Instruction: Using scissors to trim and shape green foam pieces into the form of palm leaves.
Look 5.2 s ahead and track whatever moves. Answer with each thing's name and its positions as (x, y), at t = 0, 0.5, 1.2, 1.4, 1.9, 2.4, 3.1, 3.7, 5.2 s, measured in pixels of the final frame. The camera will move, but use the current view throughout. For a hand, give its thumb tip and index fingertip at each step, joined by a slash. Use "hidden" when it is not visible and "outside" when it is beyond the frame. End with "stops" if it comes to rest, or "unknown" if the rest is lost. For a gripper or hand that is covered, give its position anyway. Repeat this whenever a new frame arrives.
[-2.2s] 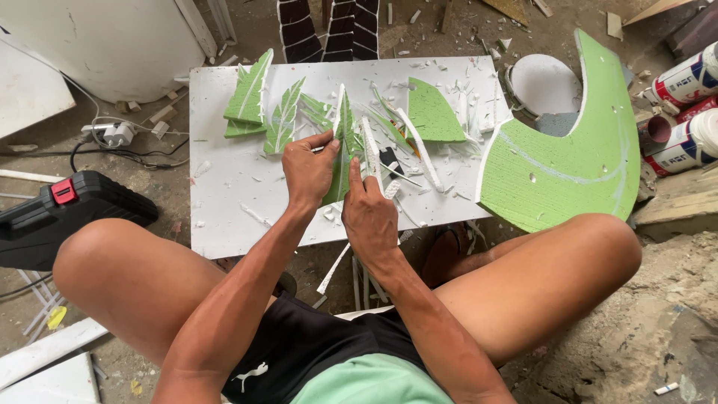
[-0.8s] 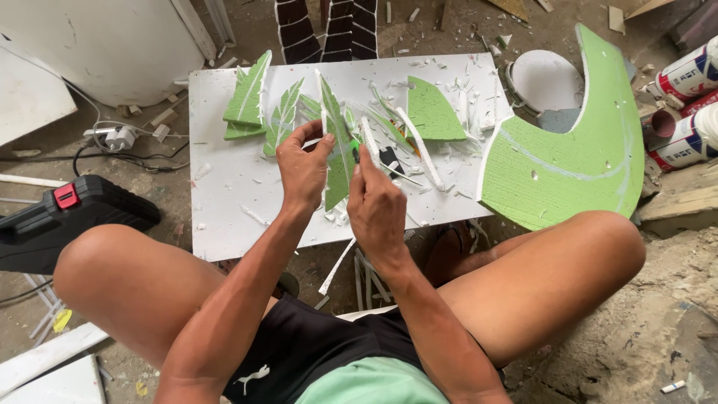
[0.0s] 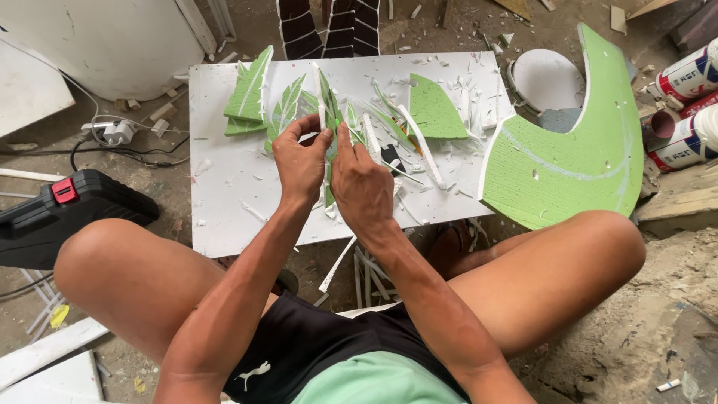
green-handled utility knife: (339, 121) (363, 137) (347, 118) (351, 124) (351, 129) (345, 131) (343, 155) (337, 127) (341, 133)
left hand: (331, 131)/(320, 116) (325, 130)/(315, 116) (327, 129)/(319, 113) (325, 127)/(316, 113) (321, 123)/(311, 109) (321, 122)/(311, 109) (319, 122)/(307, 109) stops
right hand: (340, 149)/(339, 124) (367, 159)/(371, 134) (351, 137)/(349, 119) (357, 141)/(355, 124) (357, 145)/(355, 128) (350, 147)/(349, 127) (350, 170)/(349, 157) (340, 149)/(339, 126) (348, 149)/(345, 130)

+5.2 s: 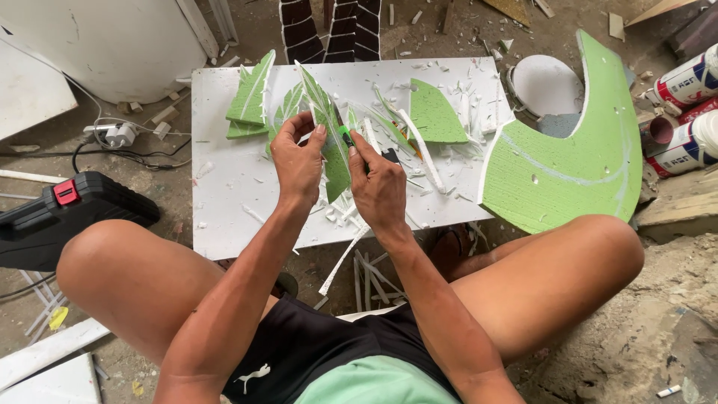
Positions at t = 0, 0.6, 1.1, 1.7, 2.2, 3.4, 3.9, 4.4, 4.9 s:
green foam palm leaf: (329, 132) (328, 129) (339, 137) (362, 127) (344, 120) (339, 114) (334, 111) (329, 106) (335, 109)
green-handled utility knife: (346, 135) (341, 145) (386, 148) (405, 148) (376, 140) (363, 154) (370, 131) (345, 128) (371, 145)
left hand: (320, 124)/(309, 111) (320, 124)/(308, 111) (325, 129)/(314, 104) (306, 118)/(307, 118) (342, 137)/(338, 126) (341, 132)/(334, 122) (337, 125)/(326, 116) stops
right hand: (352, 150)/(349, 132) (348, 159)/(345, 142) (377, 154)/(389, 144) (386, 155)/(413, 139) (381, 156)/(383, 138) (370, 169)/(368, 152) (373, 152)/(377, 128) (350, 157)/(348, 130) (374, 171)/(376, 145)

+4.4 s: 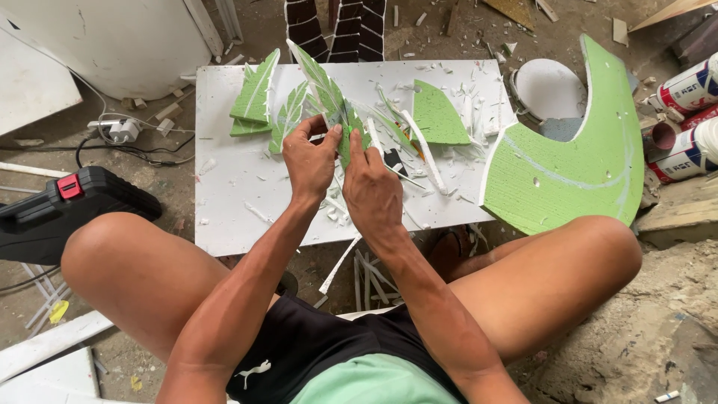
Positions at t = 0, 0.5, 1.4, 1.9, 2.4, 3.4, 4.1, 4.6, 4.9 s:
green foam palm leaf: (333, 107) (339, 109) (333, 108) (328, 106) (327, 103) (319, 101) stops
green-handled utility knife: (349, 128) (374, 146) (366, 144) (363, 162) (373, 135) (360, 166) (351, 132) (385, 143) (376, 143)
left hand: (339, 126)/(329, 118) (339, 128)/(331, 119) (334, 122)/(326, 116) (332, 121)/(321, 114) (331, 116)/(322, 109) (321, 116)/(312, 109) (329, 116)/(316, 110) (326, 116)/(314, 110) (321, 112)/(309, 107)
right hand: (354, 157)/(352, 131) (378, 172)/(379, 146) (372, 159)/(370, 140) (372, 178)/(369, 162) (379, 150)/(377, 131) (367, 184)/(365, 166) (356, 159)/(354, 133) (386, 169)/(393, 140) (382, 159)/(381, 139)

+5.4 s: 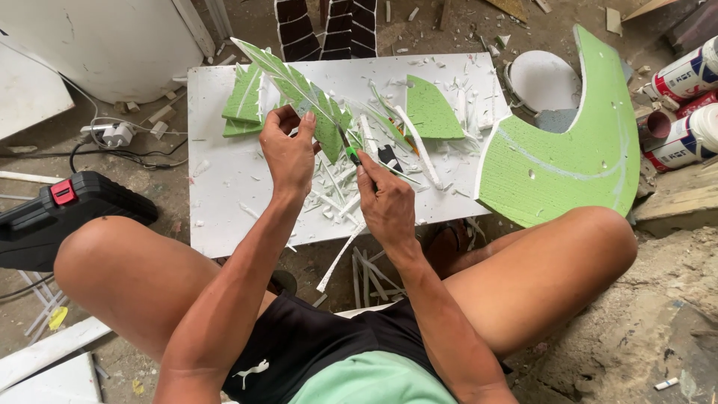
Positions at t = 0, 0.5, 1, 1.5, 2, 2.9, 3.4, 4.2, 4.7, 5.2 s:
green-handled utility knife: (351, 154) (370, 135) (355, 138) (353, 160) (347, 130) (359, 154) (363, 117) (350, 154) (393, 119) (384, 111)
left hand: (309, 111)/(298, 106) (308, 110)/(297, 105) (307, 113)/(297, 108) (305, 113)/(294, 111) (306, 111)/(292, 107) (307, 116)/(295, 110) (302, 111)/(289, 109) (298, 109)/(286, 105) (322, 126)/(311, 124) (327, 116)/(313, 117)
right hand: (361, 167)/(357, 150) (379, 153)/(377, 137) (363, 152)/(360, 134) (362, 178)/(360, 160) (356, 153)/(352, 127) (360, 184)/(360, 155) (371, 134)/(369, 123) (358, 168)/(356, 157) (367, 128)/(387, 124) (366, 124)/(384, 116)

